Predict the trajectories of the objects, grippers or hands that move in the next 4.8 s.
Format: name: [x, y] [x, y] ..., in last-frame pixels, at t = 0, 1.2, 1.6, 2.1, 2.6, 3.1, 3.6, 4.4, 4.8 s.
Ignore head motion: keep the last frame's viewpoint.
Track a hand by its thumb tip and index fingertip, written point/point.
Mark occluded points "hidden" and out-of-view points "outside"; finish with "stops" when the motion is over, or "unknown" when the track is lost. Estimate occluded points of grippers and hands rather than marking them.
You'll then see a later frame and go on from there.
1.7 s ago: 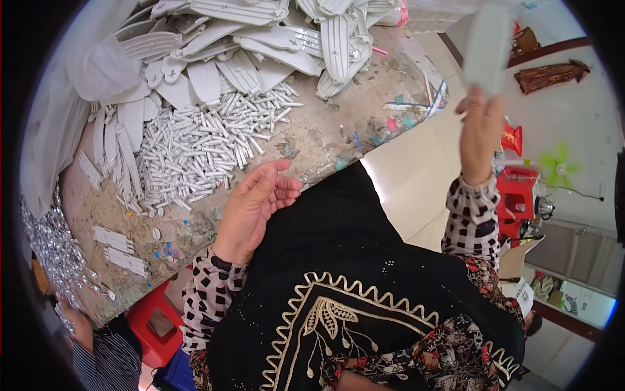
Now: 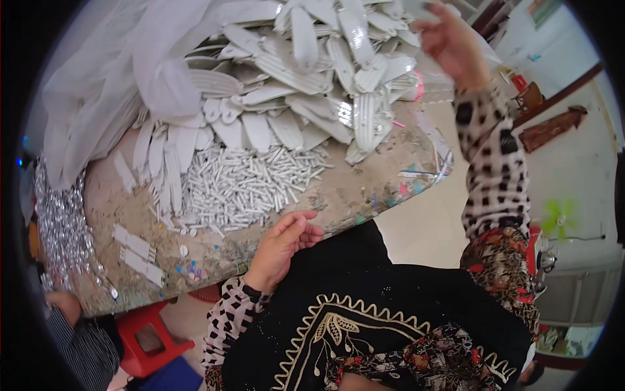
white ribbed plastic plate: hidden [307, 179] [300, 212] [301, 211] [220, 200] [245, 199] [245, 214] [245, 210] [267, 231]
white pronged plastic bracket: [134, 242] [139, 233] [140, 232] [130, 223] [202, 219] [231, 223] [228, 229] [223, 208] [257, 231]
left hand: [306, 216]/[319, 214] [135, 222]/[118, 223] [132, 216]/[126, 230] [120, 202]/[116, 198] [170, 195]/[179, 172] [198, 202]/[209, 176] [205, 219]/[206, 184] [224, 203]/[220, 176] [272, 245]/[239, 186]
right hand: [451, 14]/[427, 19] [330, 187]/[319, 164] [319, 245]/[303, 200] [309, 230]/[297, 201] [247, 237]/[230, 190] [271, 239]/[253, 194] [272, 251]/[251, 207] [270, 251]/[254, 202] [282, 232]/[269, 210]

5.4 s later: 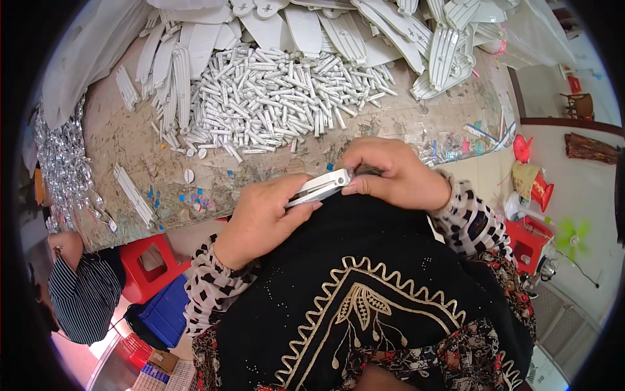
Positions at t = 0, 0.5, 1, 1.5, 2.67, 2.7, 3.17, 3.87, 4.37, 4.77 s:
white ribbed plastic plate: [318, 191] [301, 167] [308, 163] [311, 166] [350, 127] [358, 127] [563, 139] [574, 132] [485, 101] hidden
white pronged plastic bracket: [316, 184] [299, 161] [306, 158] [309, 160] hidden hidden hidden hidden hidden hidden
small white plastic pin: hidden hidden [326, 133] [328, 151] hidden hidden hidden hidden hidden hidden
left hand: [315, 210]/[314, 184] [296, 182]/[288, 169] [301, 181]/[290, 174] [299, 181]/[293, 175] [339, 125]/[348, 107] [348, 122]/[357, 106] [393, 150]/[402, 151] [386, 150]/[399, 160] [381, 150]/[397, 158] [347, 148]/[359, 144]
right hand: [349, 187]/[349, 172] [324, 93]/[323, 80] [329, 141]/[326, 128] [333, 159]/[331, 142] [361, 186]/[355, 158] [369, 185]/[362, 159] [524, 150]/[527, 147] [542, 152]/[535, 149] [490, 149]/[513, 125] unknown

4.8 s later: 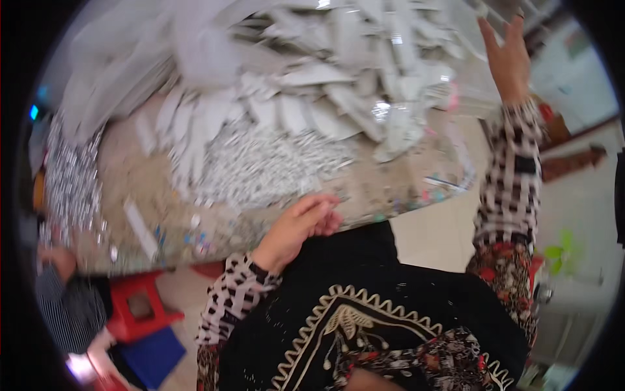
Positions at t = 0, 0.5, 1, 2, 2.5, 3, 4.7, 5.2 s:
white pronged plastic bracket: [142, 229] [136, 228] [153, 209] [245, 202] [223, 221] [223, 216] [254, 208] [257, 213]
white ribbed plastic plate: hidden hidden hidden hidden hidden [310, 111] [273, 188] [273, 200]
left hand: [320, 204]/[331, 202] [145, 232]/[134, 235] [169, 238]/[147, 224] [228, 196]/[235, 179] [215, 202]/[205, 179] [236, 195]/[223, 177] [220, 190]/[244, 162] [248, 199]/[245, 166]
right hand: [479, 25]/[509, 15] [359, 168]/[352, 153] [295, 209]/[276, 197] [272, 230]/[272, 212] [285, 147]/[287, 129] [333, 122]/[333, 108] [285, 219]/[276, 170] [283, 231]/[271, 183]

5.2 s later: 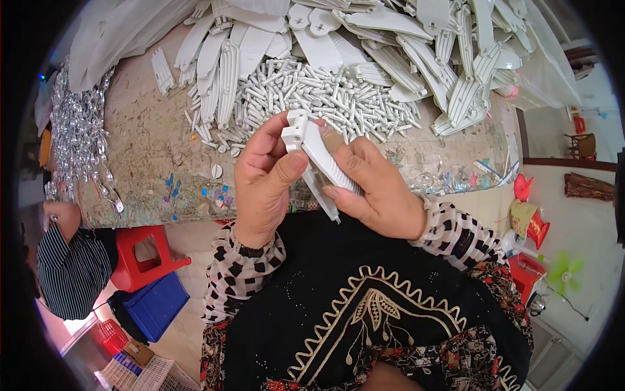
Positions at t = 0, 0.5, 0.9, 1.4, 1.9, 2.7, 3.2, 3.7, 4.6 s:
white pronged plastic bracket: [311, 176] [296, 154] [344, 186] [351, 197] [336, 179] [339, 175] [342, 176] hidden hidden
white ribbed plastic plate: [327, 158] [314, 152] [348, 193] [351, 206] [338, 186] [340, 181] [345, 183] [344, 188] [490, 142]
left hand: [302, 156]/[296, 110] [308, 136]/[308, 107] [347, 209]/[346, 130] [351, 220]/[347, 202] [334, 194]/[327, 180] [329, 192]/[324, 184] [331, 192]/[327, 186] [331, 193]/[329, 189] [386, 151]/[394, 146]
right hand: [333, 198]/[327, 135] [313, 195]/[319, 134] [367, 196]/[363, 172] [376, 202]/[374, 186] [390, 124]/[384, 109] [364, 172]/[365, 159] [363, 186]/[360, 175] [328, 145]/[336, 150] [480, 188]/[477, 184]

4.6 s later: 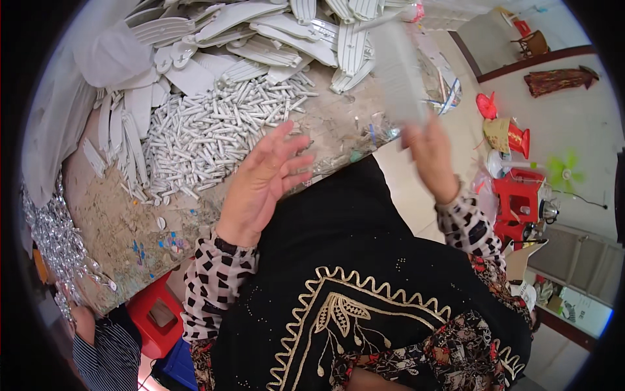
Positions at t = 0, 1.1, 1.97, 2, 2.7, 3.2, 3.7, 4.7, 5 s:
white ribbed plastic plate: [398, 73] [430, 83] hidden hidden hidden hidden hidden hidden hidden
white pronged plastic bracket: [95, 157] [95, 157] [95, 157] [95, 157] [95, 157] [95, 157] [95, 157] [95, 157] [105, 185]
white ribbed plastic plate: hidden hidden [237, 16] [237, 16] [221, 34] [230, 153] [248, 197] [277, 177] [277, 181]
left hand: [272, 140]/[291, 128] [267, 163]/[285, 156] [253, 172]/[275, 158] [254, 170]/[276, 155] [262, 170]/[282, 155] [212, 181]/[230, 175] [206, 206]/[217, 200] [110, 203]/[106, 190] [106, 197]/[104, 177]
right hand: [409, 127]/[406, 124] [436, 108]/[433, 111] outside outside [245, 27]/[236, 19] [252, 178]/[224, 176] [285, 201]/[241, 182] [298, 193]/[275, 162] [299, 195]/[276, 165]

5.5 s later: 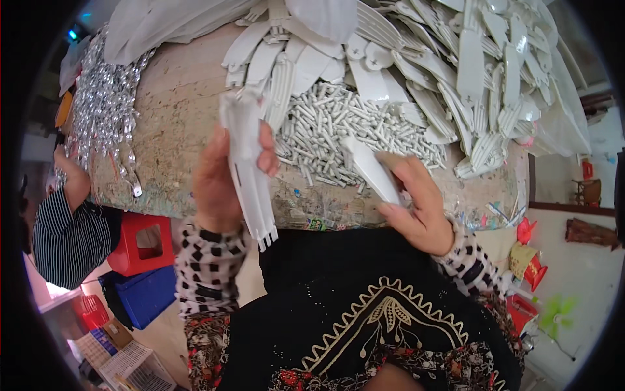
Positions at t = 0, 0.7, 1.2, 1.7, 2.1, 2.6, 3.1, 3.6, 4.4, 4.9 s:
white pronged plastic bracket: [249, 171] [341, 189] [351, 199] [344, 179] [342, 182] [375, 235] [372, 230] [343, 209] [350, 208] [352, 212]
white ribbed plastic plate: [373, 171] [356, 176] [359, 185] [351, 178] [344, 181] [365, 241] [362, 236] [334, 212] [343, 212] [347, 215]
left hand: [229, 135]/[262, 105] [329, 180]/[331, 129] [339, 192]/[338, 136] [342, 172]/[343, 138] [353, 180]/[343, 138] [364, 248]/[363, 214] [358, 251]/[352, 232] [328, 224]/[318, 214] [335, 222]/[327, 210] [335, 224]/[327, 215]
right hand: [380, 207]/[381, 158] [360, 220]/[359, 162] [364, 228]/[363, 172] [349, 218]/[360, 159] [355, 227]/[358, 177] [383, 244]/[380, 225] [387, 229]/[384, 216] [367, 185]/[359, 170] [364, 200]/[364, 191] [367, 212]/[368, 201]

